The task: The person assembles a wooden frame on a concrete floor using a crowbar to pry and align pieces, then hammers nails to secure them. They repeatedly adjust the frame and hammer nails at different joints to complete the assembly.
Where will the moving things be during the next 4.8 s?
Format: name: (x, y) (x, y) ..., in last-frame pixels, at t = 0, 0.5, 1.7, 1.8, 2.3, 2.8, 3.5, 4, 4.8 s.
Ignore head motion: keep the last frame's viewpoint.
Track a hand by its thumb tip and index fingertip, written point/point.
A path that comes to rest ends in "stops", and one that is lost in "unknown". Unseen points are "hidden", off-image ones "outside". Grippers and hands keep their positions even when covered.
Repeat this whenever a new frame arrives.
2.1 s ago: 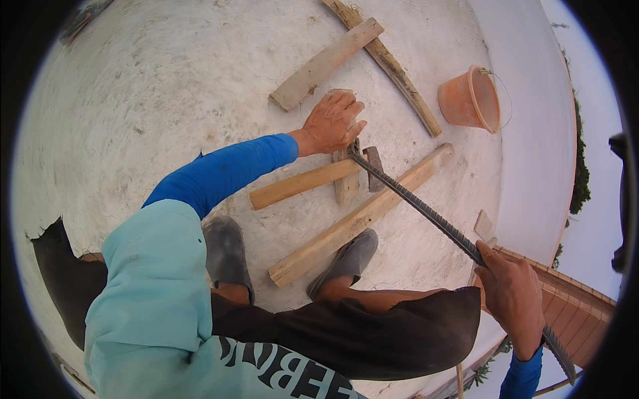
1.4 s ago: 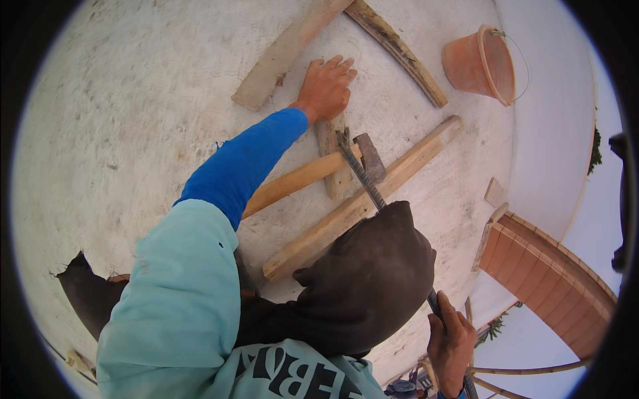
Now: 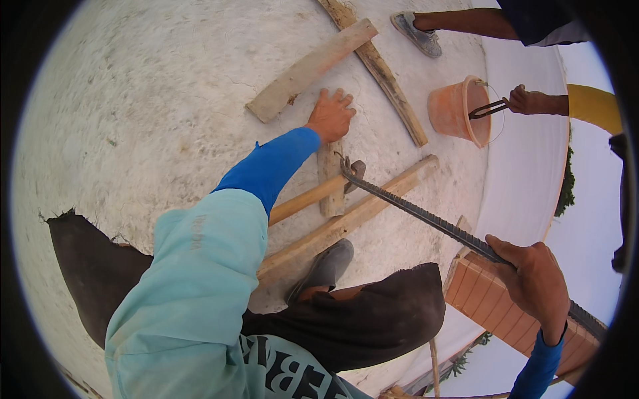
steel rebar crowbar: (461, 236) (406, 253) (429, 266) (448, 260) (473, 195) (472, 195) (425, 288) (415, 274) (407, 238)
wooden-handled hatchet: (318, 194) (318, 194) (319, 198) (322, 194) (319, 170) (326, 166) stops
short wooden block: (330, 162) (330, 160) (334, 149) (334, 149) (334, 149) (334, 149) (347, 160) (341, 154) (345, 147)
left hand: (345, 117)/(348, 111) (343, 118)/(349, 111) (322, 208)/(324, 174) (321, 207)/(324, 171) (324, 181)/(329, 128) (327, 177)/(327, 130) (366, 132)/(360, 108) (365, 100)/(361, 88) (359, 103)/(365, 93)
right hand: (494, 270)/(492, 243) (437, 311)/(443, 286) (445, 294)/(448, 280) (463, 282)/(464, 267) (508, 213)/(503, 202) (500, 222)/(497, 200) (436, 329)/(447, 306) (433, 331)/(439, 312) (458, 306)/(446, 301)

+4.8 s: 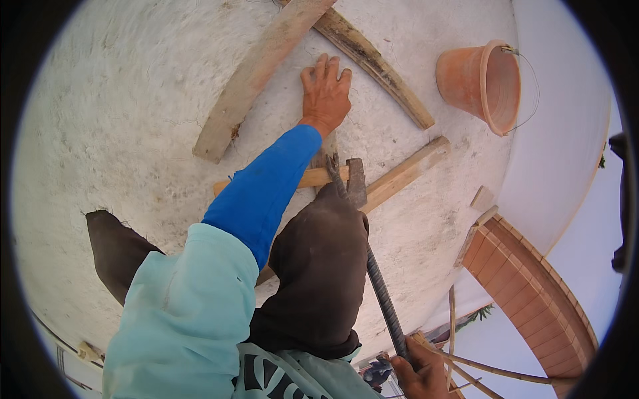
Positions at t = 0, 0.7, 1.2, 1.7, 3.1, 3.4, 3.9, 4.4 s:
steel rebar crowbar: (374, 274) (372, 274) (349, 269) (333, 232) (358, 245) (387, 251) (396, 244) (397, 252)
wooden-handled hatchet: (308, 178) (308, 178) (308, 178) (308, 178) (308, 178) (308, 178) (305, 176) (363, 204)
bent nail: hidden hidden hidden (303, 146) (390, 188) (322, 147) (279, 151) (344, 200)
short wooden block: (326, 145) (316, 146) (307, 140) (315, 142) (326, 160) stops
left hand: (338, 87)/(346, 72) (320, 84)/(337, 74) (321, 79)/(335, 69) (331, 82)/(343, 69) (379, 171)/(380, 164) (321, 155)/(314, 146) (286, 166)/(278, 167) (350, 216)/(346, 207)
right hand: (396, 362)/(396, 345) (399, 356)/(398, 332) (362, 328)/(367, 310) (342, 283)/(344, 279) (345, 285)/(347, 290) (362, 277)/(361, 283) (374, 259)/(375, 264) (352, 220)/(340, 206)

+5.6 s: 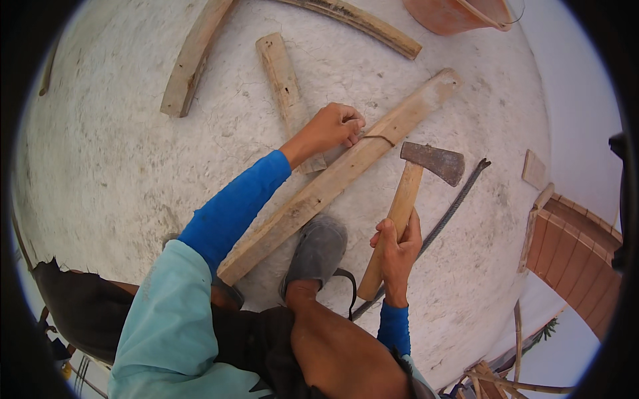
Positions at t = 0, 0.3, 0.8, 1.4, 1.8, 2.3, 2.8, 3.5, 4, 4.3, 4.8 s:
wooden-handled hatchet: (403, 204) (398, 208) (403, 198) (402, 199) (402, 193) (403, 195) (401, 202) (420, 192) (413, 190) (399, 198) (406, 196)
left hand: (362, 122)/(363, 126) (364, 135)/(363, 132) (371, 142)/(364, 138) (374, 145)/(369, 139) (371, 143)/(365, 141) (365, 142)/(361, 132) (371, 145)/(370, 139) (370, 139)/(363, 136) (369, 140)/(363, 136) (368, 143)/(365, 138) (373, 150)/(371, 144)
right hand: (386, 219)/(397, 203) (382, 223)/(384, 218) (381, 213)/(387, 211) (381, 212)/(387, 211) (386, 208)/(397, 198) (386, 207)/(397, 198) (383, 214)/(393, 206) (395, 215)/(418, 197) (394, 213)/(420, 193) (385, 216)/(404, 199) (390, 209)/(410, 194)

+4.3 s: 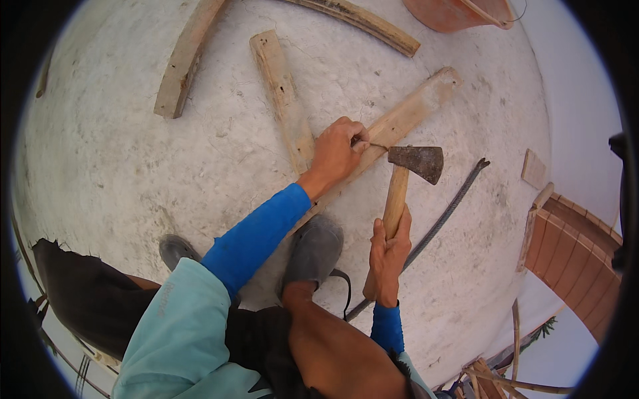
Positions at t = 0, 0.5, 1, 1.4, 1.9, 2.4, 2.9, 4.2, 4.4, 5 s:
wooden-handled hatchet: (395, 201) (403, 200) (405, 201) (420, 190) (419, 194) (415, 196) (408, 206) (404, 190) (421, 192) (417, 186)
left hand: (365, 146)/(362, 141) (369, 154)/(368, 147) (365, 149)/(363, 144) (367, 152)/(368, 147) (367, 154)/(368, 147) (368, 155)/(366, 148) (368, 149)/(365, 145) (373, 150)/(353, 148) stops
right hand: (381, 221)/(401, 203) (386, 213)/(407, 198) (388, 215)/(408, 201) (401, 214)/(426, 190) (404, 213)/(425, 187) (403, 221)/(423, 197) (394, 229)/(413, 210) (396, 211)/(416, 183) (402, 211)/(424, 184) (405, 208)/(428, 183)

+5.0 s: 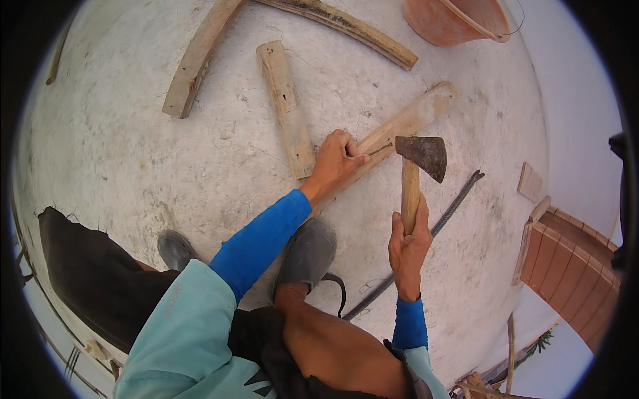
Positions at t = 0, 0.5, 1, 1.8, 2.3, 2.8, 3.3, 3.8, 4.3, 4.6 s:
wooden-handled hatchet: (410, 195) (407, 205) (400, 194) (418, 194) (403, 223) (380, 249) (377, 236) (364, 243) (351, 251) (351, 251)
bent nail: (380, 149) (381, 149) (374, 152) (382, 148) (381, 146) (501, 14) hidden hidden hidden hidden
flat reddish-grey plank: (200, 48) (200, 48) (200, 48) (200, 48) (200, 48) (200, 48) (215, 28) (134, 89) (136, 142) (145, 141)
weathered wooden batten with nails: (332, 16) (332, 16) (332, 16) (332, 16) (332, 16) (332, 16) (332, 16) (332, 16) outside outside
left hand: (368, 163)/(350, 160) (369, 159)/(350, 157) (370, 159)/(351, 157) (368, 158)/(355, 154) (368, 153)/(363, 149) (477, 37)/(466, 10) (233, 54)/(205, 29) (159, 83)/(136, 92) (132, 130)/(145, 137) (146, 133)/(152, 141)
right hand: (398, 215)/(420, 192) (394, 216)/(411, 195) (393, 210)/(407, 189) (400, 212)/(417, 195) (388, 231)/(399, 224) (359, 256)/(367, 256) (362, 232)/(368, 233) (386, 132)/(398, 127) (339, 27)/(353, 9) (340, 28)/(355, 13)

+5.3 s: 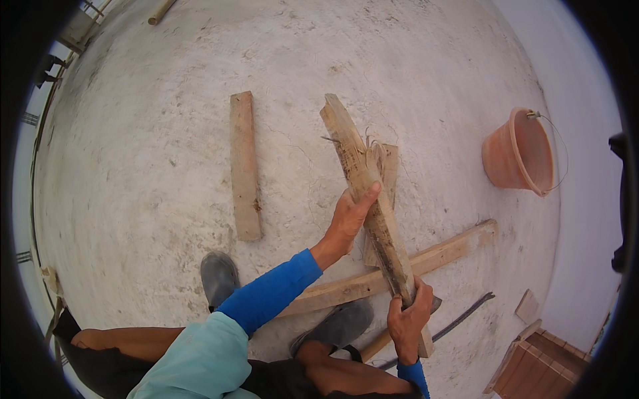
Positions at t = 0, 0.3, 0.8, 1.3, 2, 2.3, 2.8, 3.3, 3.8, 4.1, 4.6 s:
wooden-handled hatchet: (379, 342) (379, 342) (379, 342) (379, 342) (379, 342) (405, 327) (404, 276) (370, 234) (370, 203) (347, 203) (407, 222)
weathered wooden batten with nails: (377, 219) (368, 229) (399, 222) (430, 212) (449, 194) (450, 201) (451, 197) (454, 199) (452, 200) (448, 198) (457, 202)
left hand: (372, 186)/(369, 190) (373, 198)/(374, 203) (400, 223)/(400, 223) (348, 215)/(355, 181) (390, 197)/(377, 163) (393, 203)/(373, 175) (394, 198)/(385, 168) (396, 194)/(391, 160) (399, 199)/(402, 188) (400, 200)/(403, 190) (393, 201)/(404, 184)
right hand: (397, 296)/(415, 276) (393, 313)/(422, 279) (438, 249)/(442, 226) (475, 219)/(470, 207) (390, 326)/(405, 330) (381, 327)/(390, 332) (396, 287)/(413, 275) (404, 262)/(422, 238) (408, 241)/(421, 230) (396, 246)/(411, 235) (424, 253)/(439, 248)

